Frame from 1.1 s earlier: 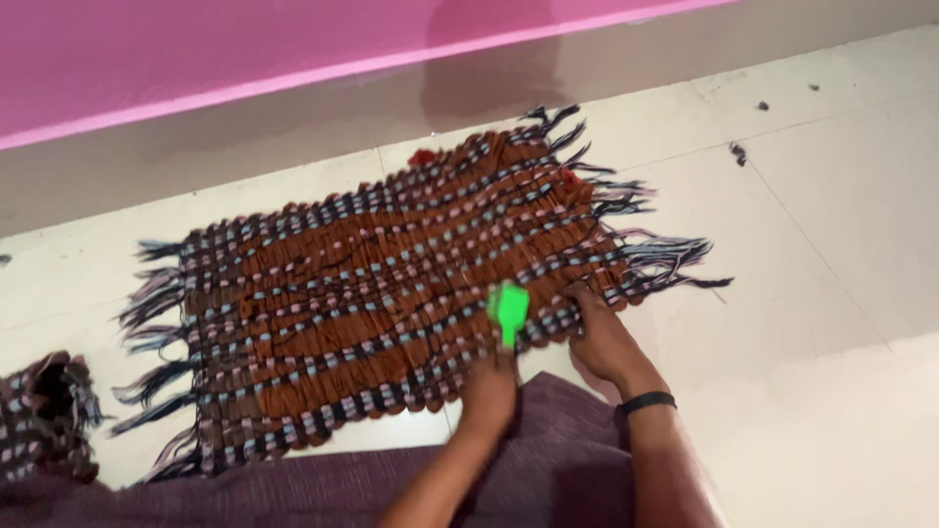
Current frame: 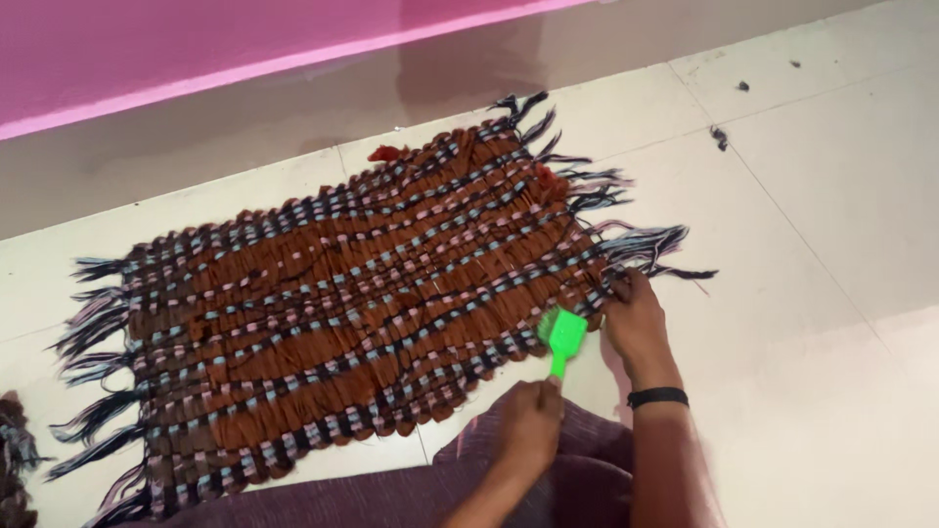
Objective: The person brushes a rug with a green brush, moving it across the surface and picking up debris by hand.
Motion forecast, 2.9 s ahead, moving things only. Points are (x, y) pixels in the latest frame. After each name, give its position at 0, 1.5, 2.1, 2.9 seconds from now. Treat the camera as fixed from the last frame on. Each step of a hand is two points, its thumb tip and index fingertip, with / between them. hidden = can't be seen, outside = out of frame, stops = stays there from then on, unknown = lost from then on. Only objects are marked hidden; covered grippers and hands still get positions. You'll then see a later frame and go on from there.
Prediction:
green brush: (565, 339) (543, 375) (525, 325) (434, 204)
left hand: (552, 382)/(555, 407) (523, 405)/(535, 440) (517, 354)/(533, 384) (435, 239)/(450, 271)
right hand: (610, 301)/(624, 267) (571, 296)/(567, 275) (574, 289)/(569, 272) (516, 276)/(519, 251)

